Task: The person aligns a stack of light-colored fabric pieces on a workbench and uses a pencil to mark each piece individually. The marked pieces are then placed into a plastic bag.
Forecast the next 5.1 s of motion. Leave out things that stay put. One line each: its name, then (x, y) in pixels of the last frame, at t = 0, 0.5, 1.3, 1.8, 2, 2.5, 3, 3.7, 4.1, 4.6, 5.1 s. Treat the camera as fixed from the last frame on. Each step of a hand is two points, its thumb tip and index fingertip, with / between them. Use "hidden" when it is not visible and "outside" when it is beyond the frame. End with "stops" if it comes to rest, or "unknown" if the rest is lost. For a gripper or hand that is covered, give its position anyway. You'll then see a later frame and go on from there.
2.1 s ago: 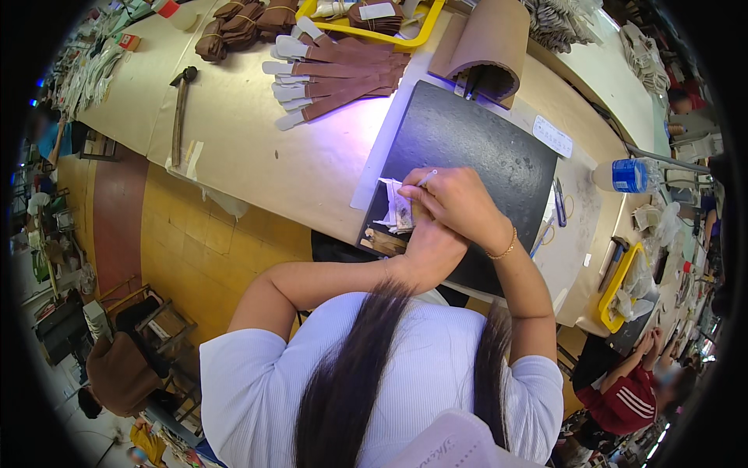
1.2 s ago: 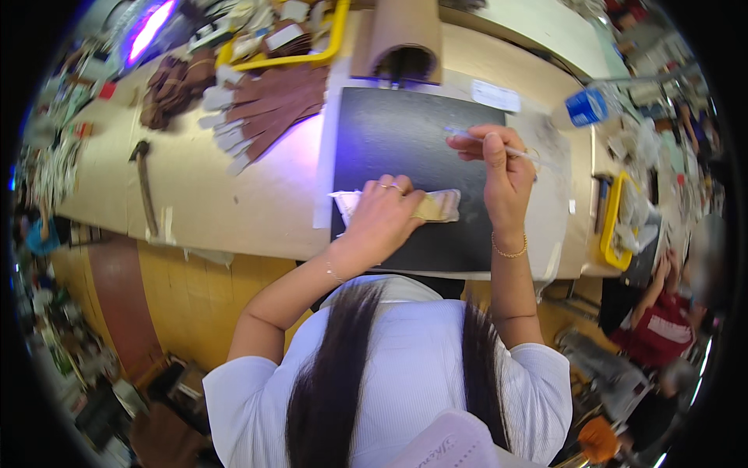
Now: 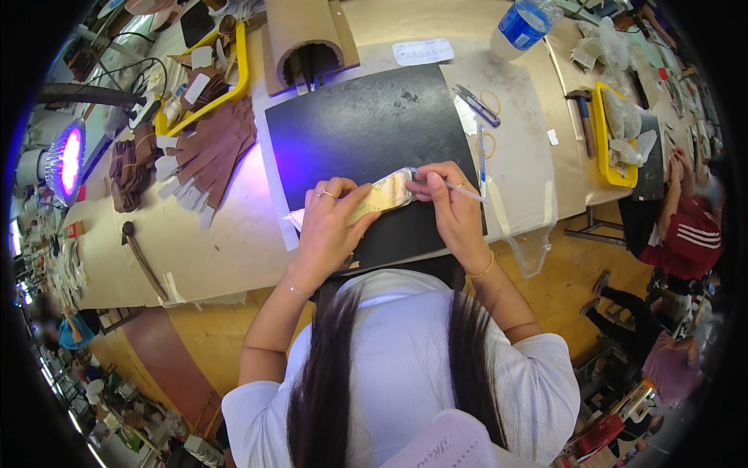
thin translucent marking pen: (451, 186) (448, 190) (435, 220) (448, 205) (435, 212) (449, 201) (445, 200) (429, 204) (414, 221) (441, 207) (429, 216)
yellow card template: (381, 197) (382, 196) (387, 195) (361, 189) (328, 172) (342, 170) (373, 198) (377, 198) (379, 198) (351, 192) (283, 156)
light fabric piece: hidden hidden hidden (346, 198) (314, 185) (285, 156) (285, 156) (285, 156) (285, 156) (285, 156) hidden
light fabric piece: hidden hidden hidden hidden hidden hidden hidden hidden hidden (336, 203) (278, 160)
left hand: (373, 216)/(367, 187) (375, 217)/(370, 188) (380, 216)/(375, 188) (364, 205)/(354, 176) (326, 191)/(320, 165) (337, 194)/(325, 165) (367, 218)/(360, 191) (371, 218)/(365, 192) (372, 217)/(366, 192) (356, 210)/(347, 184) (291, 173)/(277, 151)
right hand: (431, 174)/(418, 174) (422, 178)/(415, 180) (404, 214)/(407, 206) (423, 193)/(418, 185) (408, 202)/(401, 193) (427, 190)/(419, 183) (421, 189)/(416, 183) (406, 194)/(403, 189) (391, 218)/(395, 214) (418, 195)/(412, 187) (402, 204)/(397, 190)

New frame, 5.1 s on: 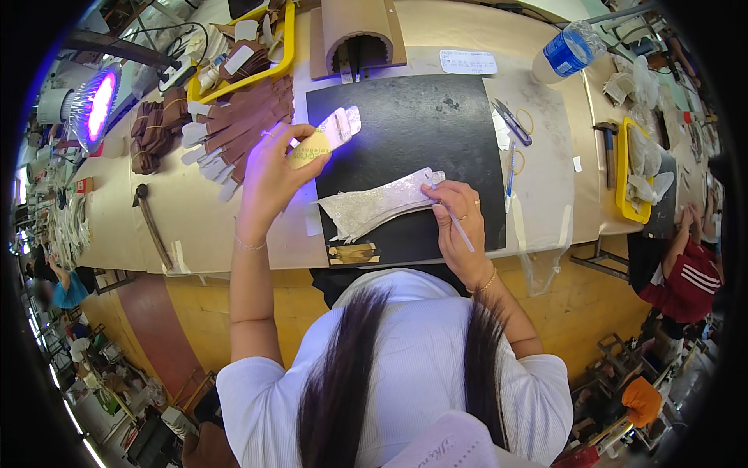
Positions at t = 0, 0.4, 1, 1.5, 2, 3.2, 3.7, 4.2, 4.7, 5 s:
thin translucent marking pen: (456, 221) (479, 207) (479, 209) (453, 197) (475, 207) (482, 201) (470, 198) (473, 222) (470, 209) (470, 208)
yellow card template: (319, 140) (372, 170) (402, 190) (405, 190) (401, 186) (414, 193) (415, 193) (416, 193) (396, 180) (329, 136)
light fabric piece: hidden hidden hidden hidden (378, 192) (317, 145) (317, 145) (317, 145) (317, 145) hidden
light fabric piece: hidden hidden hidden hidden hidden hidden hidden hidden (380, 188) (318, 140)
left hand: (325, 159)/(313, 134) (367, 192)/(359, 162) (399, 208)/(395, 181) (401, 208)/(397, 184) (396, 202)/(390, 174) (404, 210)/(402, 182) (406, 210)/(407, 183) (406, 209)/(405, 183) (397, 197)/(389, 171) (336, 151)/(325, 127)
right hand: (430, 205)/(429, 191) (458, 195)/(456, 183) (459, 197)/(458, 186) (435, 186)/(433, 182) (451, 195)/(453, 200) (468, 191)/(457, 188) (448, 187)/(447, 186) (445, 211)/(443, 207) (455, 194)/(448, 188) (451, 194)/(448, 190)

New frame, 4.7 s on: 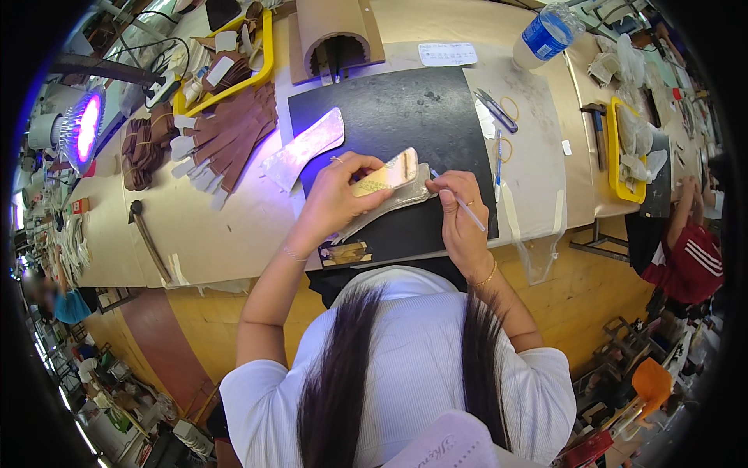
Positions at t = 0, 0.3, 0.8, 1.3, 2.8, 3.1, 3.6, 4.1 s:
thin translucent marking pen: (459, 201) (459, 200) (469, 196) (468, 196) (465, 198) (468, 196) (467, 195) (438, 213)
yellow card template: (383, 177) (314, 137) (404, 187) (405, 184) (325, 140) (403, 189) stops
light fabric piece: (368, 186) (304, 142) (306, 146) (306, 146) hidden hidden hidden hidden
left hand: (385, 194)/(377, 168) (322, 152)/(310, 129) (396, 206)/(392, 178) (399, 203)/(396, 176) (327, 158)/(314, 134) (392, 207)/(389, 180) (397, 206)/(394, 178) (397, 204)/(397, 179)
right hand: (443, 186)/(436, 181) (439, 188)/(436, 183) (454, 185)/(445, 180) (453, 185)/(443, 179) (448, 186)/(439, 183) (453, 185)/(444, 180) (450, 185)/(441, 181) (420, 203)/(422, 201)

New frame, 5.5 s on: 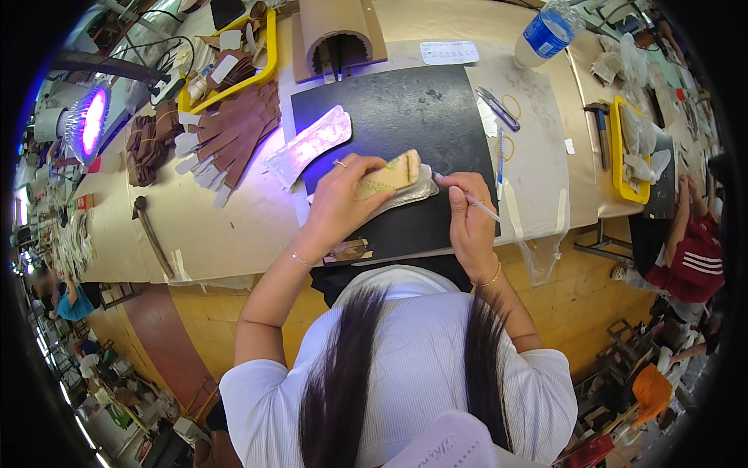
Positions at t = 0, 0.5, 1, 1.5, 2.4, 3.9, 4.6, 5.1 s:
thin translucent marking pen: (469, 198) (463, 201) (399, 236) (435, 234) (481, 158) (443, 215) (455, 205) (462, 202)
yellow card template: (389, 175) (313, 127) (288, 122) (317, 125) (397, 190) (405, 193) (379, 173) (321, 133)
light fabric piece: (372, 185) (303, 139) (276, 145) (307, 139) (308, 147) (308, 147) (308, 147) hidden
light fabric piece: hidden (348, 208) (341, 205) (364, 231) hidden hidden (363, 184) (309, 143)
left hand: (389, 193)/(380, 165) (318, 141)/(304, 123) (295, 136)/(283, 119) (323, 142)/(311, 118) (390, 207)/(386, 181) (398, 212)/(396, 185) (380, 190)/(372, 162) (325, 149)/(313, 126)
right hand: (447, 186)/(445, 181) (438, 190)/(439, 182) (380, 247)/(386, 239) (423, 243)/(426, 246) (454, 159)/(469, 159) (423, 196)/(424, 193) (436, 195)/(434, 183) (446, 191)/(440, 180)

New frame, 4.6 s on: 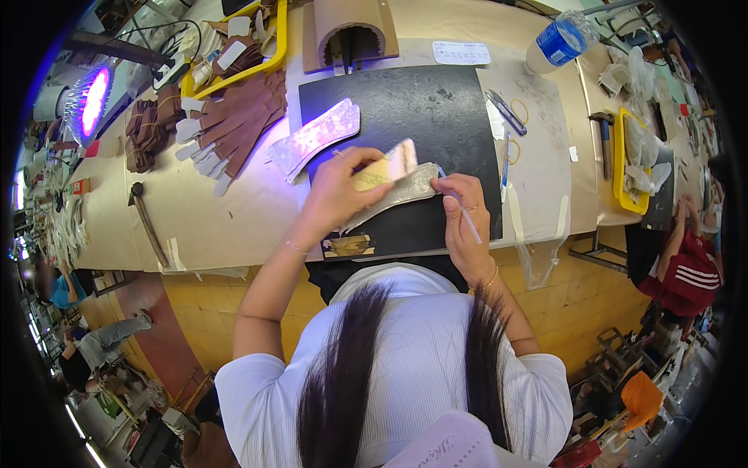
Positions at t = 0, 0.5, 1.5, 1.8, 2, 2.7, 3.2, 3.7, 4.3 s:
thin translucent marking pen: (460, 206) (468, 203) (475, 199) (465, 204) (457, 204) (487, 212) (469, 205) (473, 201) (471, 199)
yellow card template: (385, 170) (328, 125) (412, 183) (415, 183) (416, 183) (416, 187) (313, 131) (396, 183) (409, 181)
light fabric piece: (368, 179) (315, 135) (314, 136) (314, 136) (314, 136) (314, 136) hidden hidden hidden
light fabric piece: hidden hidden hidden hidden hidden (382, 188) (306, 139) stops
left hand: (385, 186)/(378, 157) (331, 142)/(320, 118) (403, 201)/(404, 175) (406, 202)/(407, 175) (407, 201)/(408, 174) (405, 202)/(405, 174) (321, 148)/(308, 122) (387, 199)/(384, 171) (401, 199)/(400, 172)
right hand: (442, 194)/(441, 182) (452, 191)/(447, 180) (463, 186)/(454, 178) (443, 188)/(443, 186) (437, 188)/(439, 186) (465, 195)/(460, 184) (449, 193)/(443, 184) (459, 190)/(448, 184) (459, 188)/(447, 183)

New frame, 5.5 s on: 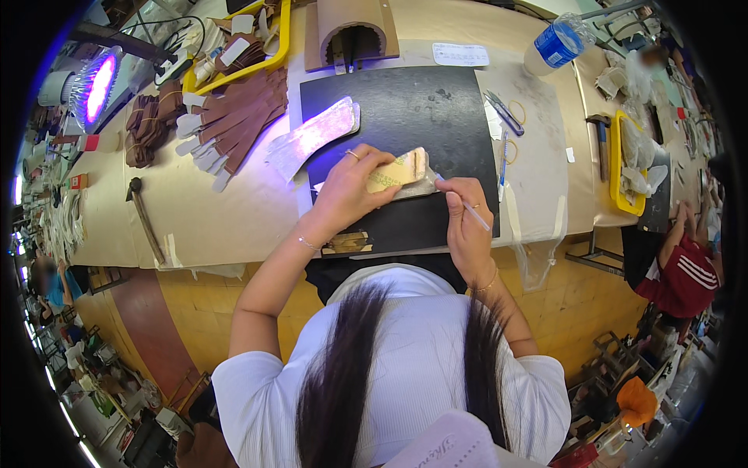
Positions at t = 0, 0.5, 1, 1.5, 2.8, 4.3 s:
thin translucent marking pen: (464, 204) (457, 174) (456, 187) (465, 187) (462, 206) (451, 198)
yellow card template: (396, 172) (386, 165) (327, 123) (403, 177) (405, 180) (307, 120)
light fabric piece: (378, 179) (370, 174) (315, 132) stops
left hand: (393, 187)/(389, 160) (383, 182)/(378, 153) (326, 140)/(317, 114) (397, 197)/(394, 170) (399, 195)/(397, 169) (317, 139)/(302, 116)
right hand: (449, 190)/(442, 184) (442, 165)/(436, 154) (439, 177)/(435, 167) (451, 179)/(445, 169) (436, 194)/(435, 192) (432, 188)/(433, 184)

